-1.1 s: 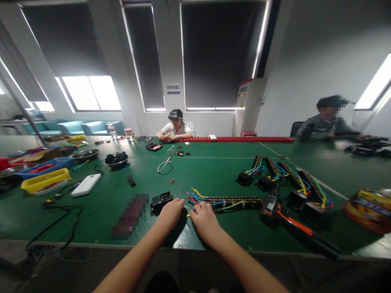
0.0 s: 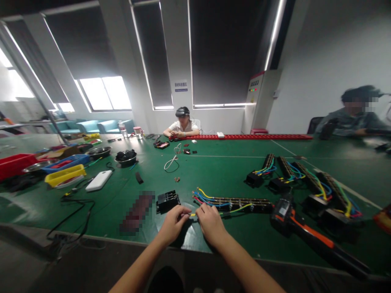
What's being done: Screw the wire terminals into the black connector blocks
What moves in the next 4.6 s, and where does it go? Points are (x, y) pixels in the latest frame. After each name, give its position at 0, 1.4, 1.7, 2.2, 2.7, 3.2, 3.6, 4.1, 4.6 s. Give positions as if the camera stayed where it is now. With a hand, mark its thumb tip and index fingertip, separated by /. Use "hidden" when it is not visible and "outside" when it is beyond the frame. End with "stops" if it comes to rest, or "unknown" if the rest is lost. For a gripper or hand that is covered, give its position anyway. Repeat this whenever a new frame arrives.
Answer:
black connector block: (167, 202) (182, 194) (183, 191) (185, 190) (186, 190) (183, 188) stops
left hand: (188, 215)/(191, 214) (177, 199)/(183, 186) (178, 195)/(186, 183) (177, 192)/(187, 181) (193, 201)/(197, 196) (196, 200)/(198, 200) (200, 223)/(199, 220) (199, 227)/(200, 220) (200, 218)/(199, 213)
right hand: (201, 214)/(197, 215) (204, 193)/(205, 193) (203, 196)/(206, 199) (204, 200)/(205, 199) (204, 202)/(205, 199) (203, 199)/(205, 199) (203, 198)/(205, 199) (203, 198)/(205, 199) (202, 197)/(200, 192)

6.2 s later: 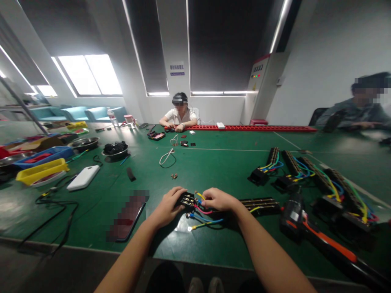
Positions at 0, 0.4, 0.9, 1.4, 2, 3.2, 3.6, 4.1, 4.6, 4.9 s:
black connector block: (187, 202) (188, 202) (189, 204) (188, 207) stops
left hand: (183, 205)/(188, 191) (182, 205)/(188, 191) (184, 208)/(191, 194) (184, 212)/(189, 197) (184, 213)/(189, 197) (184, 214)/(189, 198) (183, 213)/(188, 197) (184, 214)/(189, 197) (184, 214)/(188, 204) (181, 215)/(188, 207)
right hand: (203, 205)/(207, 206) (203, 205)/(206, 206) (203, 206)/(206, 207) (204, 212)/(207, 211) (201, 206)/(206, 209) (203, 209)/(201, 211) (202, 211)/(206, 215) (203, 212)/(206, 215) (202, 213)/(203, 215) (202, 214)/(202, 217)

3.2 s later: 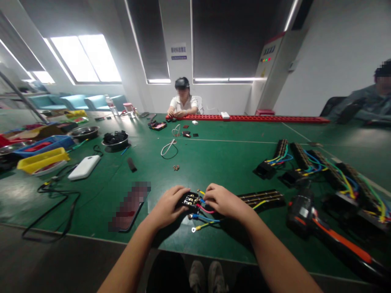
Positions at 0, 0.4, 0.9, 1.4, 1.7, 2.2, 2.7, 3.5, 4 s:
left hand: (186, 207)/(191, 191) (186, 206)/(191, 189) (187, 206)/(192, 189) (186, 206)/(191, 197) (184, 207)/(191, 200) (182, 208)/(192, 204) stops

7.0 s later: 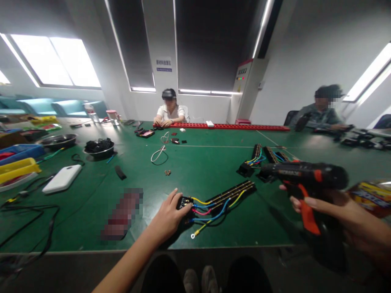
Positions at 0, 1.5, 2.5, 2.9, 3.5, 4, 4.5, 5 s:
black and orange cordless drill: (313, 199) (240, 208) (218, 174) (218, 174) (214, 173) stops
left hand: (181, 211)/(192, 205) (182, 211)/(191, 205) (183, 212)/(190, 205) (182, 211)/(180, 191) (182, 212)/(176, 188) (182, 212)/(179, 192) stops
right hand: (299, 197)/(290, 184) (223, 210)/(217, 196) (204, 185)/(199, 182) (206, 188)/(201, 186) (206, 191)/(204, 185) stops

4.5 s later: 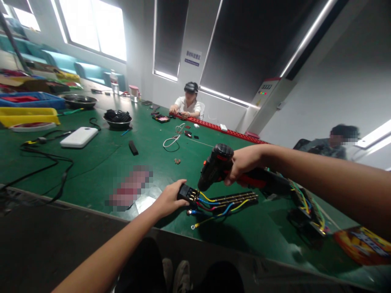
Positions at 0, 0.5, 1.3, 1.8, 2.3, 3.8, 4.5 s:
black and orange cordless drill: (240, 173) (241, 174) (256, 175) (294, 229) (286, 240) (288, 233) (288, 233)
right hand: (230, 188)/(225, 181) (230, 189)/(225, 183) (242, 186)/(234, 179) (292, 228)/(283, 205) (284, 232)/(280, 215) (201, 203)/(200, 205) (202, 204)/(201, 206)

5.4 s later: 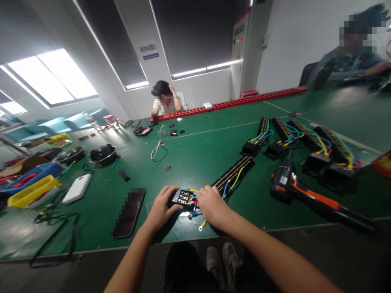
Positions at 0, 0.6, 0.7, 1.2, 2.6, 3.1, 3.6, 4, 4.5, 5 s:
black and orange cordless drill: (302, 191) (302, 191) (302, 191) (302, 191) (302, 191) (302, 191) (302, 191) (300, 193) (312, 185) outside
left hand: (182, 204)/(180, 189) (180, 204)/(186, 199) (179, 204)/(187, 201) (175, 204)/(190, 201) (177, 203)/(188, 202) (182, 204)/(191, 203) stops
right hand: (198, 200)/(199, 203) (198, 199)/(199, 203) (199, 199)/(199, 204) (200, 200)/(198, 204) (199, 200)/(199, 203) (198, 201)/(199, 203) (256, 191)/(254, 175) (304, 199)/(287, 174) (301, 186)/(299, 157) outside/(333, 113)

